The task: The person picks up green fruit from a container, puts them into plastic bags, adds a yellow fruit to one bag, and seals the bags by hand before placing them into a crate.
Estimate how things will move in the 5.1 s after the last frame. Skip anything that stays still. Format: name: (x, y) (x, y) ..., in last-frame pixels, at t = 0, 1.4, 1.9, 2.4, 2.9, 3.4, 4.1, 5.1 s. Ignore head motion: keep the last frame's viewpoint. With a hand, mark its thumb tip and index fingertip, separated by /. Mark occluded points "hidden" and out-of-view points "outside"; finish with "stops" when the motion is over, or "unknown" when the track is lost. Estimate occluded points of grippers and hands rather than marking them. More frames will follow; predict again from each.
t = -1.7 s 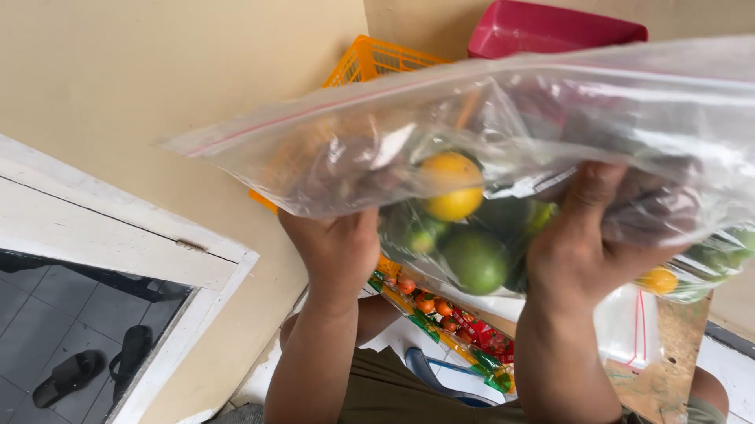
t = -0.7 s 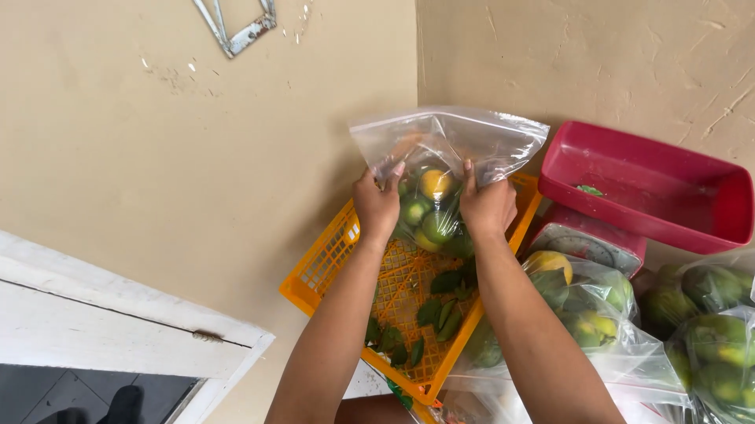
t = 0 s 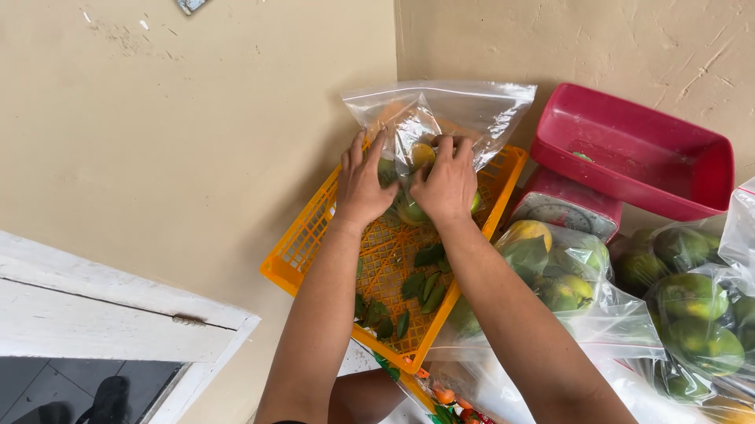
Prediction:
clear zip bag of green and yellow citrus: (554, 289) (554, 289) (554, 289) (554, 289) (554, 289) (542, 310) (538, 301) (543, 307)
left hand: (399, 183)/(383, 132) (404, 187)/(397, 145) (396, 189)/(395, 152) (411, 199)/(406, 166) (519, 423)/(495, 368) (506, 411)/(475, 363) (502, 378)/(488, 355) (482, 370)/(493, 373)
right hand: (426, 171)/(436, 148) (409, 193)/(412, 163) (410, 191)/(410, 166) (421, 208)/(419, 170) (631, 337)/(662, 301) (652, 370)/(673, 330) (655, 349)/(652, 336) (624, 322)/(657, 297)

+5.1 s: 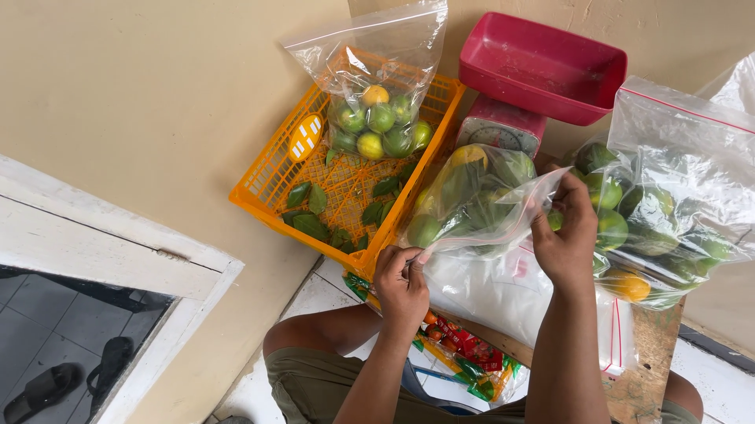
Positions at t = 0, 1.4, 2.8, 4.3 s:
clear zip bag of green and yellow citrus: (474, 206) (479, 201) (462, 225) (474, 225)
left hand: (418, 254)/(426, 255) (402, 251)/(408, 245) (391, 232)/(345, 215) (429, 228)/(437, 227)
right hand: (525, 199)/(549, 174) (541, 168)/(530, 156) (548, 165)/(535, 191) (519, 205)/(511, 211)

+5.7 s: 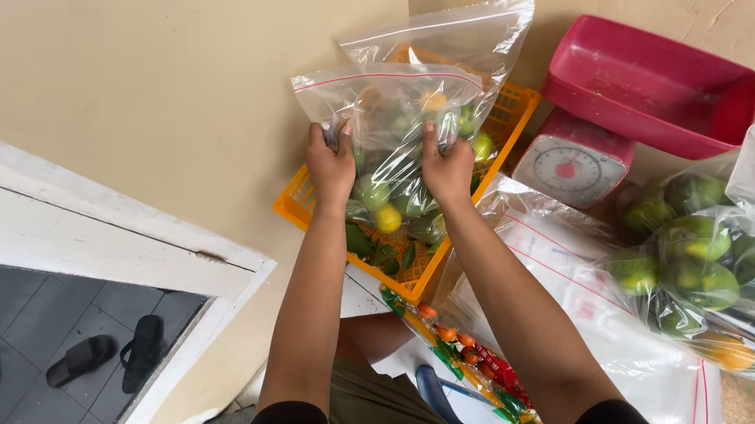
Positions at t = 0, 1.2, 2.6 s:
left hand: (343, 126)/(335, 132) (389, 156)/(339, 122) (326, 135)/(315, 128)
right hand: (423, 129)/(425, 164) (394, 177)/(387, 164) (363, 211)/(366, 187)

